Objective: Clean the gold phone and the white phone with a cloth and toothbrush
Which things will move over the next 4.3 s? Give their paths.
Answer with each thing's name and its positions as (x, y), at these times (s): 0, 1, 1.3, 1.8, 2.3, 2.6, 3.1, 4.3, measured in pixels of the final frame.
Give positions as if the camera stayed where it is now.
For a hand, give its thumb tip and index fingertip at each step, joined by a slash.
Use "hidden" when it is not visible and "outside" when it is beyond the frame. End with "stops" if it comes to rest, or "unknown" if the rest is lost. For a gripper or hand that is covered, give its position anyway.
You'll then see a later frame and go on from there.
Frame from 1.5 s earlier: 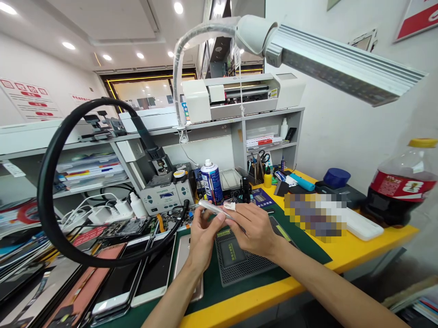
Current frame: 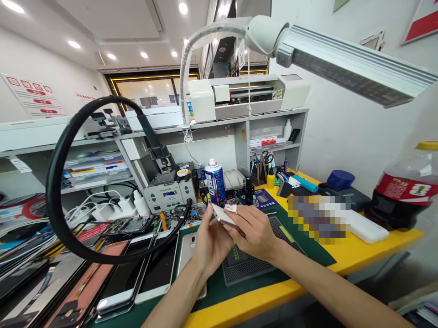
white smartphone: (224, 217) (232, 220) (229, 217) (222, 212) (219, 210) (217, 208) (213, 206) (218, 210)
left hand: (213, 206)/(227, 208) (215, 208)/(218, 202) (217, 205)/(228, 205) (217, 208)/(222, 205) (217, 208)/(219, 204) (216, 207)/(217, 205) (213, 205)/(211, 201) (204, 202)/(214, 206)
right hand: (229, 227)/(224, 214) (232, 224)/(225, 213) (233, 226)/(225, 214) (233, 228)/(227, 217) (234, 227)/(227, 216) (235, 224)/(226, 212) (235, 218)/(230, 210) (233, 220)/(225, 212)

